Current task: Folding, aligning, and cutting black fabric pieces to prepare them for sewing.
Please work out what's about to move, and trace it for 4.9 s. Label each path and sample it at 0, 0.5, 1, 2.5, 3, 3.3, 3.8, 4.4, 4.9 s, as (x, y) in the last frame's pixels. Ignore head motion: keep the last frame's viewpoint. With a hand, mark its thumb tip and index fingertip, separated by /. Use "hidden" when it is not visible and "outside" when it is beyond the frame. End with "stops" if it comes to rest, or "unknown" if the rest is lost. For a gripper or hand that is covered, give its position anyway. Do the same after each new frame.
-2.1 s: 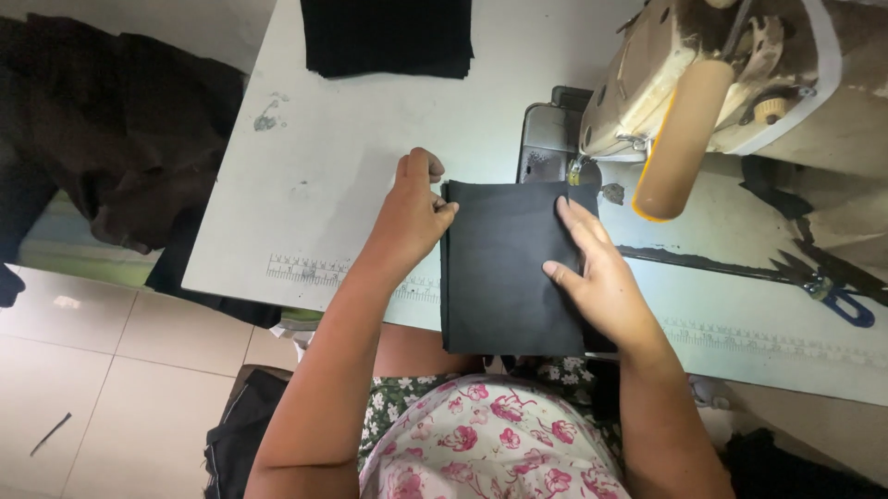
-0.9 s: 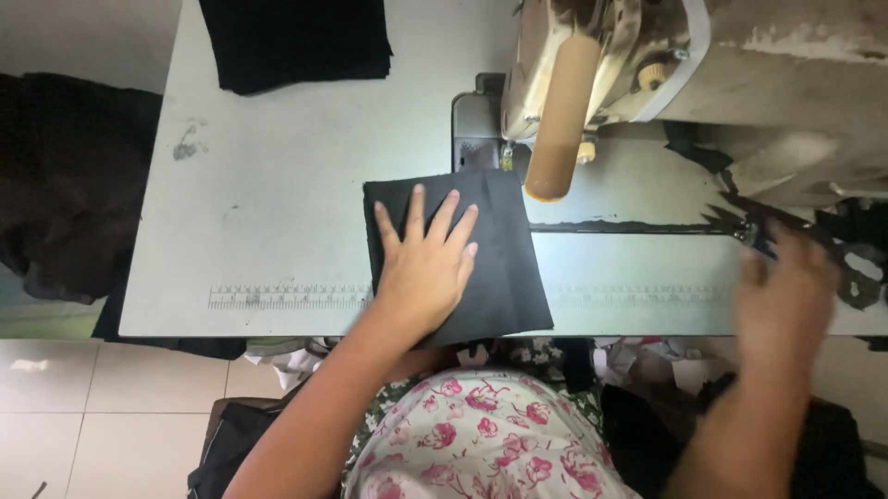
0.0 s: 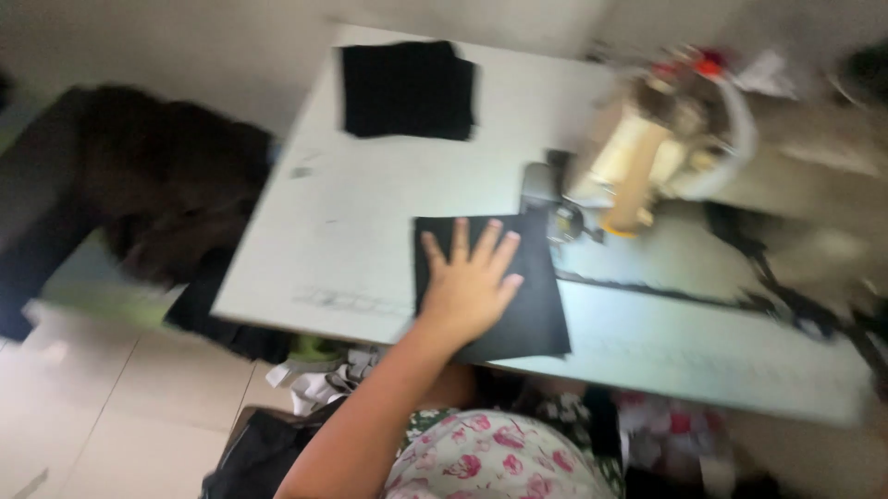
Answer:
stack of black fabric rectangles: (488, 288) (477, 291) (493, 284) (501, 313) (508, 323) (512, 329) (514, 335) stops
large metal tailor's scissors: (830, 333) (855, 365) (644, 474) (587, 436) (586, 421) (584, 408) (584, 413) (584, 405) (583, 402)
left hand: (517, 282)/(514, 239) (504, 285)/(504, 241) (518, 289)/(507, 242) (528, 317)/(522, 269) (533, 323)/(521, 268) (536, 335)/(525, 277) (542, 352)/(528, 287) (547, 372)/(535, 303) (548, 383)/(539, 314)

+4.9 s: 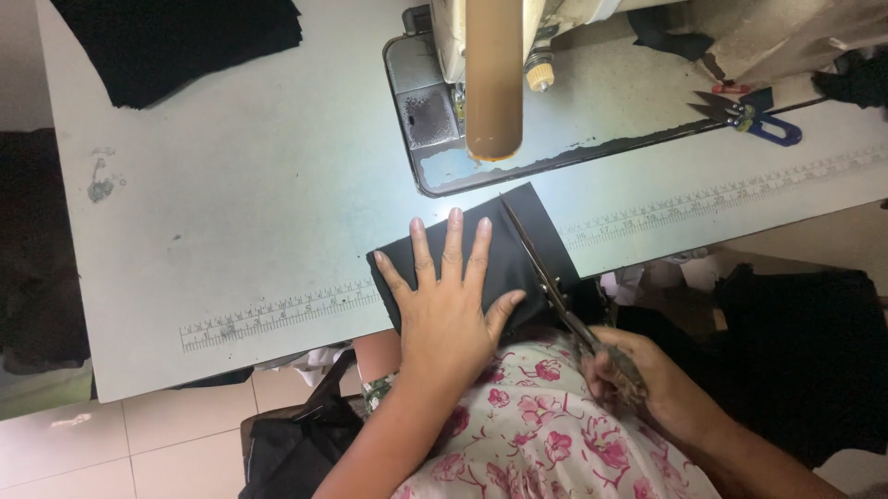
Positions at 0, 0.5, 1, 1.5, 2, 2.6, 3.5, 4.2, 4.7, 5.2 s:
stack of black fabric rectangles: (473, 263) (476, 269) (478, 277) (444, 255) (366, 197) (362, 191) (354, 163) (364, 160) (363, 170) (365, 174)
large metal tailor's scissors: (566, 308) (564, 305) (564, 304) (569, 276) (679, 158) (702, 138) stops
left hand: (524, 292)/(487, 222) (528, 306)/(493, 233) (533, 322)/(501, 249) (489, 258)/(480, 197) (369, 159)/(362, 113) (434, 221)/(412, 214) (419, 188)/(406, 182) (416, 176)/(407, 163) (442, 165)/(432, 147) (436, 174)/(431, 161)
right hand: (588, 348)/(591, 374) (583, 351)/(575, 363) (584, 345)/(590, 372) (596, 318)/(595, 333) (696, 214)/(703, 191) (507, 229)/(504, 219) (506, 224)/(506, 214) (508, 223)/(506, 210) (509, 224)/(506, 210) (476, 195)/(460, 175)

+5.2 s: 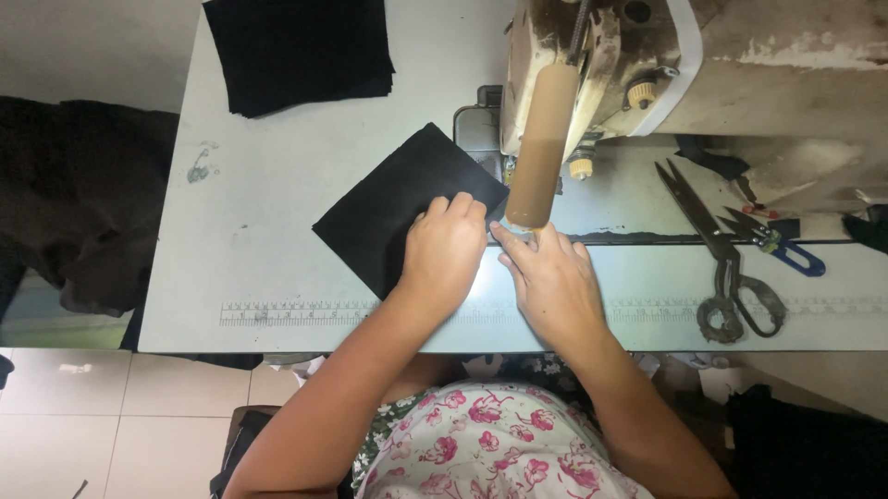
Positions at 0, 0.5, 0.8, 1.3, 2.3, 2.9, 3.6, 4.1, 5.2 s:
stack of black fabric rectangles: (412, 215) (416, 207) (396, 185) (287, 75) (282, 104) stops
black fabric rectangle: hidden hidden hidden hidden (467, 290) (467, 266) (468, 261) (472, 264) (475, 258)
small red tailor's chalk: (760, 212) (760, 212) (760, 212) (760, 212) (760, 212) (760, 212) (760, 212) hidden (606, 284)
left hand: (473, 229)/(472, 218) (388, 176)/(391, 173) (372, 176)/(374, 163) (303, 46)/(304, 28) (451, 350)/(476, 336) (434, 253)/(414, 219) (435, 249)/(425, 218) (498, 291)/(513, 241) (519, 287)/(518, 232)
right hand: (503, 256)/(494, 235) (507, 257)/(506, 230) (507, 268)/(506, 238) (511, 267)/(509, 241) (502, 391)/(509, 310) (513, 282)/(519, 277) (512, 272)/(518, 263) (813, 270)/(815, 258) (617, 285)/(627, 288)

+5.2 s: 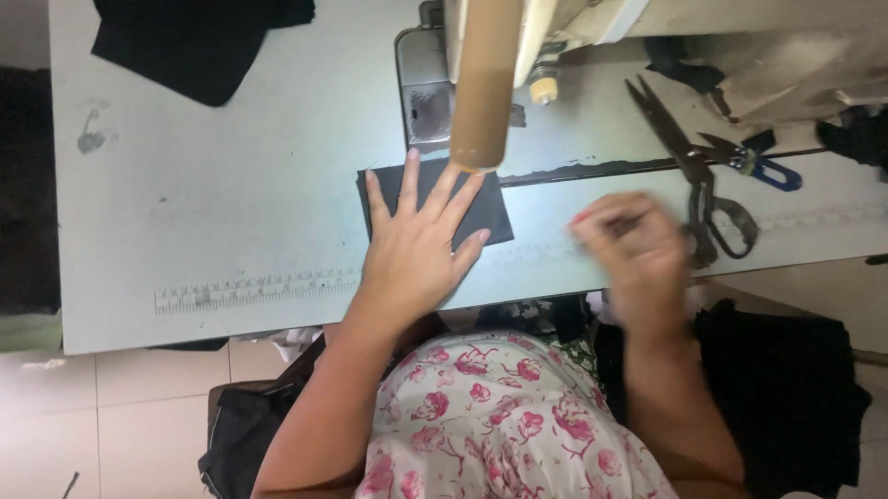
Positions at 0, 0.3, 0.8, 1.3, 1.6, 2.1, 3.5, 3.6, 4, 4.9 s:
black fabric rectangle: (436, 205) (431, 207) (431, 208) (431, 207) (432, 207) (434, 205) (452, 254) (446, 250) (417, 223) (395, 294)
small red tailor's chalk: (580, 219) (495, 247) (490, 247) (497, 247) (504, 244) (656, 180) (767, 174) stops
left hand: (487, 232)/(481, 170) (484, 235)/(477, 170) (485, 235)/(477, 170) (486, 236)/(477, 172) (488, 238)/(478, 169) (426, 200)/(428, 172) (395, 219)/(370, 199) (384, 206)/(365, 196) (452, 312)/(446, 290) (351, 220)/(356, 205)
right hand: (591, 218)/(602, 221) (498, 251)/(505, 259) (497, 252)/(502, 264) (504, 251)/(509, 262) (511, 248)/(516, 261) (667, 184)/(672, 195) (512, 309)/(484, 307) (493, 311)/(469, 307) (534, 241)/(514, 237) (470, 248)/(477, 199)

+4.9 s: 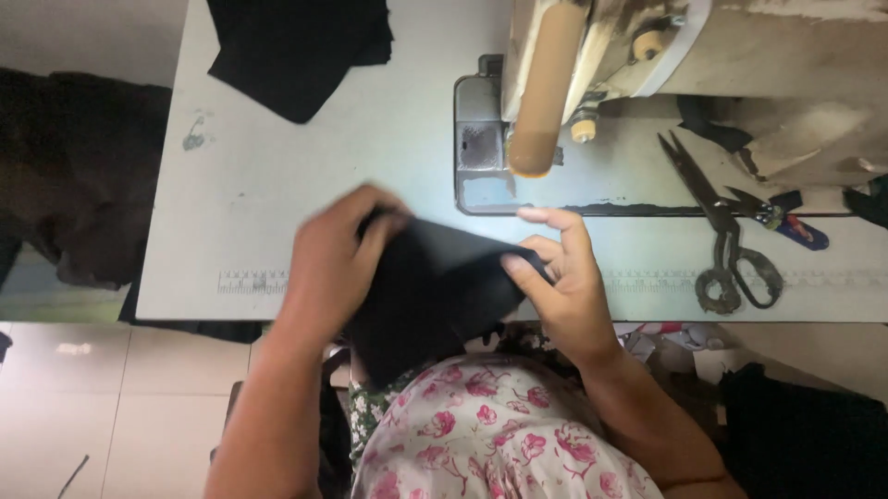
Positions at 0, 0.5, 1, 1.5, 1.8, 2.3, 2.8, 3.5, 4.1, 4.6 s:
black fabric rectangle: (437, 291) (441, 240) (447, 242) (444, 248) (444, 241) (441, 245) (366, 235) (477, 220) stops
black fabric rectangle: hidden hidden hidden (488, 206) (492, 217) (498, 235) (379, 103) (380, 115) stops
small black square patch: hidden hidden hidden hidden hidden hidden hidden (814, 202) (506, 251) (490, 241)
left hand: (407, 222)/(414, 210) (447, 199)/(438, 197) (456, 192)/(445, 184) (408, 170)/(402, 173) (441, 204)/(437, 201) (424, 208)/(426, 211) (378, 231)/(383, 224) (491, 229)/(491, 177) (460, 239)/(474, 233) (475, 253)/(466, 246)
right hand: (509, 257)/(521, 215) (532, 250)/(534, 230) (531, 248)/(534, 230) (534, 247)/(541, 232) (529, 246)/(540, 231) (530, 249)/(540, 231) (383, 145)/(360, 107) (773, 196)/(792, 197) (521, 249)/(524, 238) (505, 235)/(506, 225)

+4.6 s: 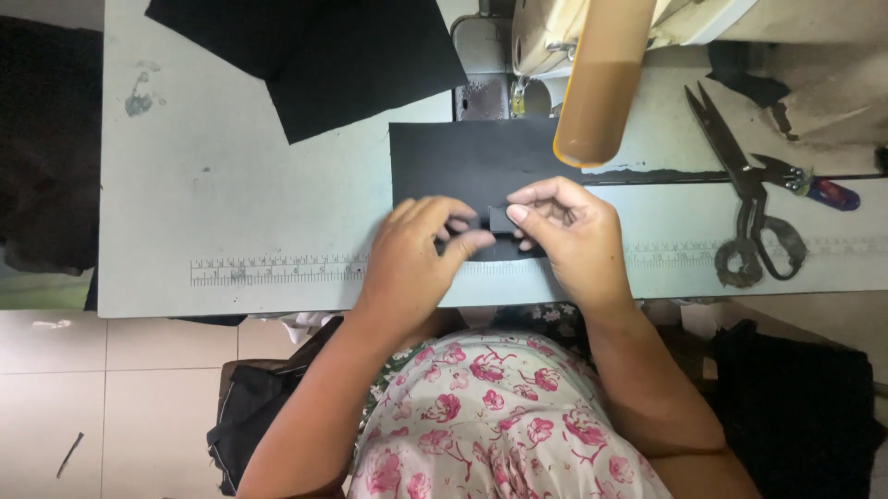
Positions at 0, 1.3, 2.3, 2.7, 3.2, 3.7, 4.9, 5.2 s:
black fabric rectangle: (486, 191) (486, 191) (486, 191) (486, 191) (486, 191) (482, 189) (504, 163) (506, 166)
small black square patch: (501, 219) (717, 220) (818, 158) stops
small black square patch: hidden outside (523, 219) (491, 223) (488, 222) (501, 209) hidden hidden
left hand: (486, 233)/(475, 225) (709, 221)/(674, 226) (457, 252)/(485, 240) (460, 251)/(480, 241) (458, 251)/(479, 243) (456, 253)/(492, 232) (464, 227)/(503, 210) (468, 228)/(504, 212)
right hand: (516, 210)/(515, 198) outside (537, 209)/(538, 199) (495, 215)/(498, 209) (495, 210)/(494, 207) (512, 200)/(505, 189) (623, 124)/(623, 107) (556, 118)/(566, 122)

